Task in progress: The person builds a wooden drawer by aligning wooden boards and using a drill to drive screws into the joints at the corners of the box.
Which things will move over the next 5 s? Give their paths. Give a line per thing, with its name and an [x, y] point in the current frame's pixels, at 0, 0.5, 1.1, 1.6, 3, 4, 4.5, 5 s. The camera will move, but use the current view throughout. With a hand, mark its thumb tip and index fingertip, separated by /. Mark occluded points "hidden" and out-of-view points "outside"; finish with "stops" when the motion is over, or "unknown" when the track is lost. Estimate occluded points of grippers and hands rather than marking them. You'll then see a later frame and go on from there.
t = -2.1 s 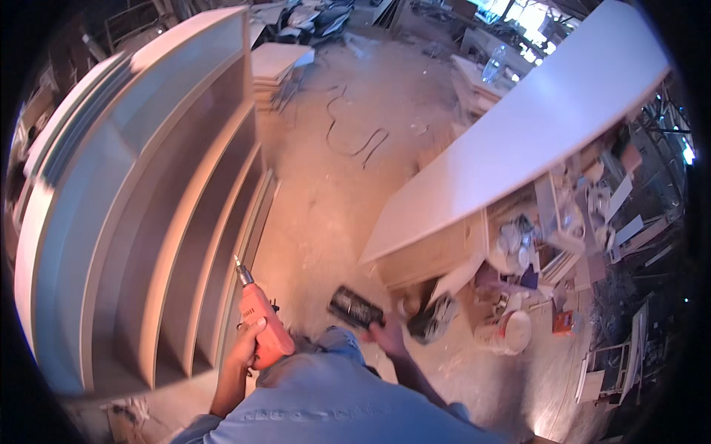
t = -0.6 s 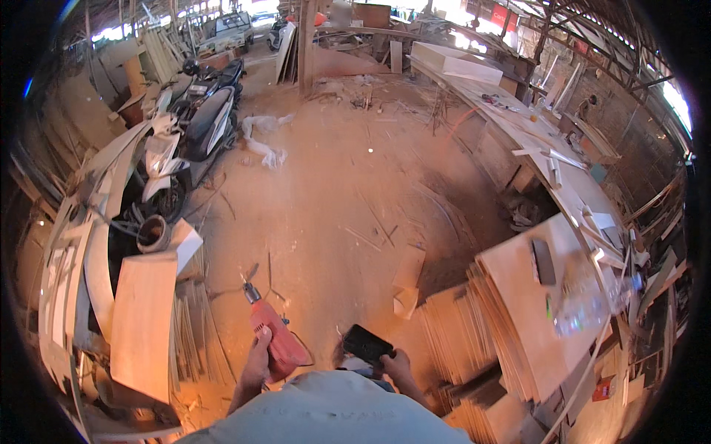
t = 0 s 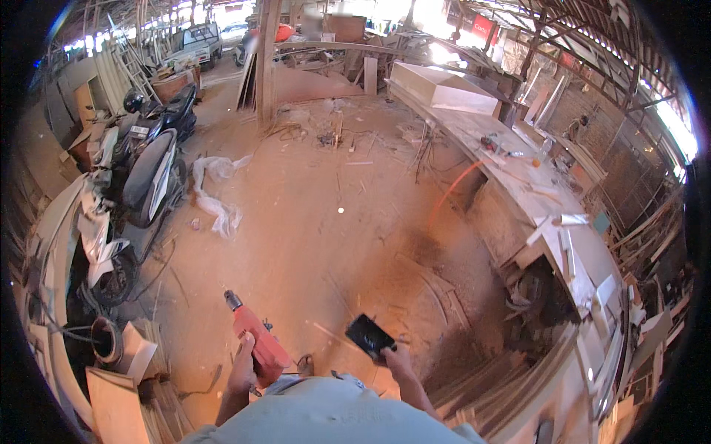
red corded electric drill: [260, 344] [329, 192] [352, 119] [349, 94] [346, 112] stops
black plastic tray of screws: [370, 337] [406, 217] [425, 123] [444, 116] hidden hidden hidden hidden
left hand: [244, 332]/[265, 330] [323, 178]/[329, 188] [346, 111]/[352, 118] [348, 87]/[346, 97] [342, 107]/[345, 118] stops
right hand: [383, 350]/[382, 348] [408, 244]/[407, 245] [430, 143]/[432, 144] [453, 132]/[450, 135] [358, 149]/[357, 150] [351, 124]/[351, 125] [359, 153]/[360, 154] [359, 154]/[361, 155]

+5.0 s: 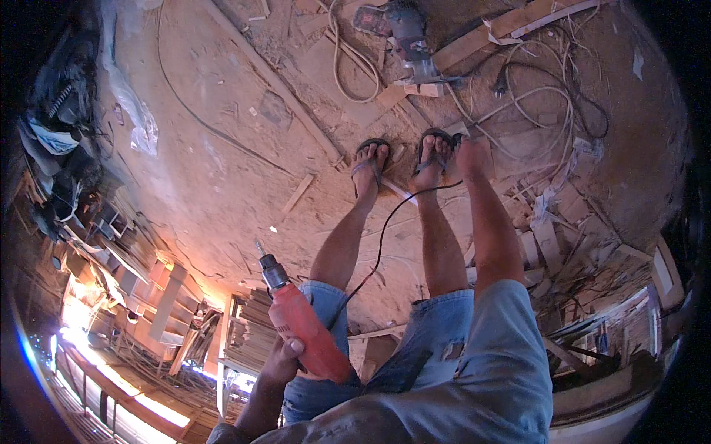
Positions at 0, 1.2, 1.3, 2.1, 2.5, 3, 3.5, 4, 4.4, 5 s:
red corded electric drill: [306, 331] [318, 418] [322, 427] [378, 441] [362, 437] [401, 443] [413, 439] [414, 432] [423, 431] [423, 432]
small dark screw: hidden hidden hidden hidden hidden hidden hidden [442, 421] outside outside
left hand: [292, 344]/[309, 324] outside/[332, 394] outside/[346, 403] [410, 408]/[419, 401] [433, 412]/[434, 409] [436, 389]/[439, 386] [432, 407]/[434, 403] [443, 422]/[445, 420] outside outside
right hand: [460, 144]/[463, 147] [308, 430]/[319, 392] [314, 437]/[327, 401] [359, 443]/[372, 436] [354, 440]/[362, 432] [405, 439]/[416, 433] [397, 440]/[410, 435] [398, 435]/[411, 427] [406, 433]/[417, 428] [407, 434]/[417, 431]

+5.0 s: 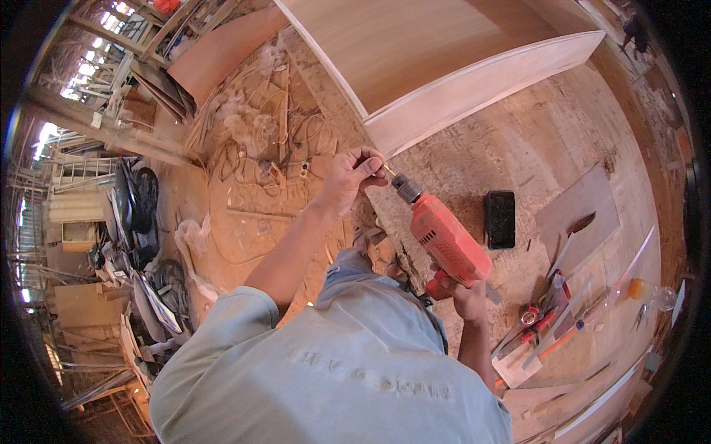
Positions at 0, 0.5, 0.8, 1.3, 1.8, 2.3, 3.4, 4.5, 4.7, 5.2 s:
red corded electric drill: [448, 240] [431, 225] [423, 227] stops
small dark screw: [380, 162] [380, 146] stops
left hand: [377, 158]/[379, 161] [383, 138]/[390, 142] [379, 138]/[385, 144] stops
right hand: [442, 281]/[447, 255] [419, 272]/[432, 245] [411, 273]/[420, 250] [410, 270]/[424, 244] [410, 271]/[421, 249] [409, 266]/[424, 242] [409, 260]/[415, 244] stops

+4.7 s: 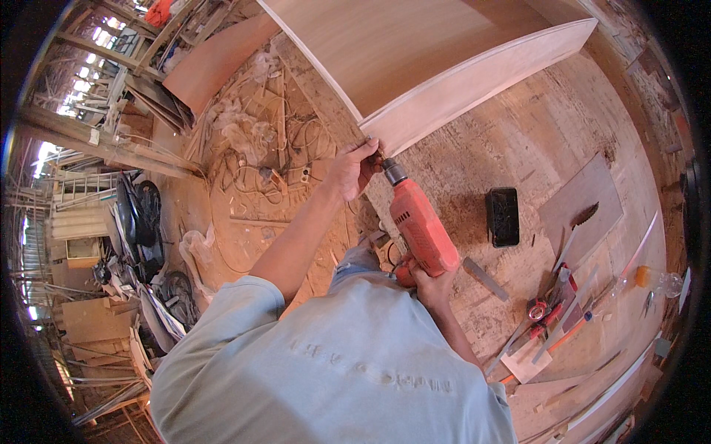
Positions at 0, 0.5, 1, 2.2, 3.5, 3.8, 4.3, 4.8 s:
left hand: [374, 140]/[379, 143] [374, 139]/[379, 143] [372, 143]/[373, 145] [361, 146]/[372, 139] [361, 145]/[375, 136] [353, 131]/[367, 104] [358, 138]/[357, 109] [350, 126]/[355, 112]
right hand: [414, 263]/[414, 250] [413, 267]/[416, 250] [415, 267]/[417, 249] [410, 268]/[415, 251] [413, 258]/[418, 241] [408, 264]/[422, 243] [409, 266]/[422, 245] [414, 260]/[429, 234]

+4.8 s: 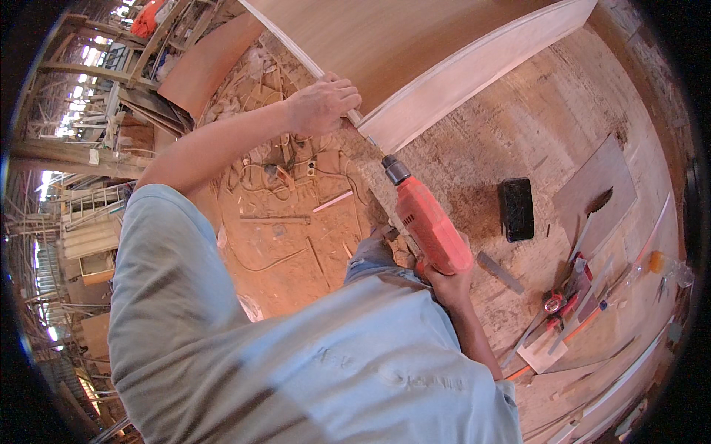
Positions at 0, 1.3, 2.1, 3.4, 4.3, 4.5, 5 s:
red corded electric drill: [432, 226] [425, 220] [426, 216] [427, 213] [533, 303] [515, 301] [511, 296]
left hand: [348, 124]/[351, 109] [341, 120]/[351, 107] [342, 118]/[353, 107] [351, 120]/[355, 107] [393, 154]/[392, 127] [501, 214]/[506, 209] [510, 202]/[509, 199]
right hand: [426, 261]/[440, 234] [423, 254]/[439, 228] [420, 253]/[432, 225] [422, 249]/[435, 224] [508, 320]/[523, 305] [495, 317]/[504, 304] [488, 312]/[499, 301]

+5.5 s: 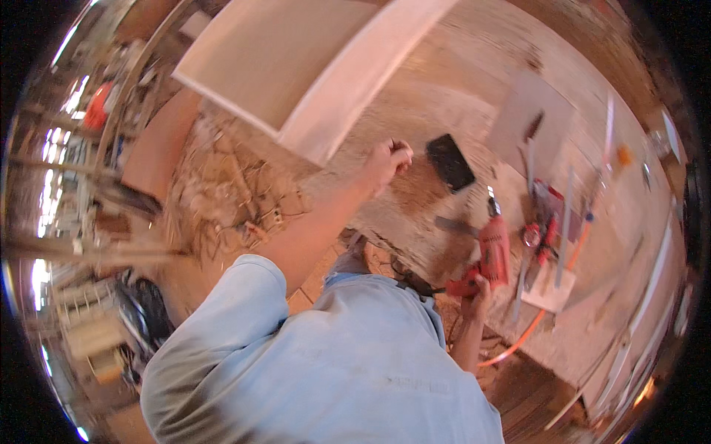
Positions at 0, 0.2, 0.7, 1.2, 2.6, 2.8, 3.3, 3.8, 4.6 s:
red corded electric drill: [493, 252] [473, 236] [364, 222] [372, 219] [367, 214] stops
small dark screw: [402, 149] [342, 192] [297, 182] [312, 169] [310, 167] stops
left hand: [407, 154]/[406, 154] [346, 185]/[348, 184] [289, 175]/[295, 178] [313, 161]/[316, 168] [312, 157]/[313, 163] [311, 156]/[313, 163] [300, 159]/[319, 124] [294, 148]/[296, 101] [291, 143]/[295, 100]
right hand: [477, 277]/[482, 261] [459, 272]/[463, 248] [373, 255]/[369, 234] [373, 251]/[372, 230] [368, 245]/[368, 223] stops

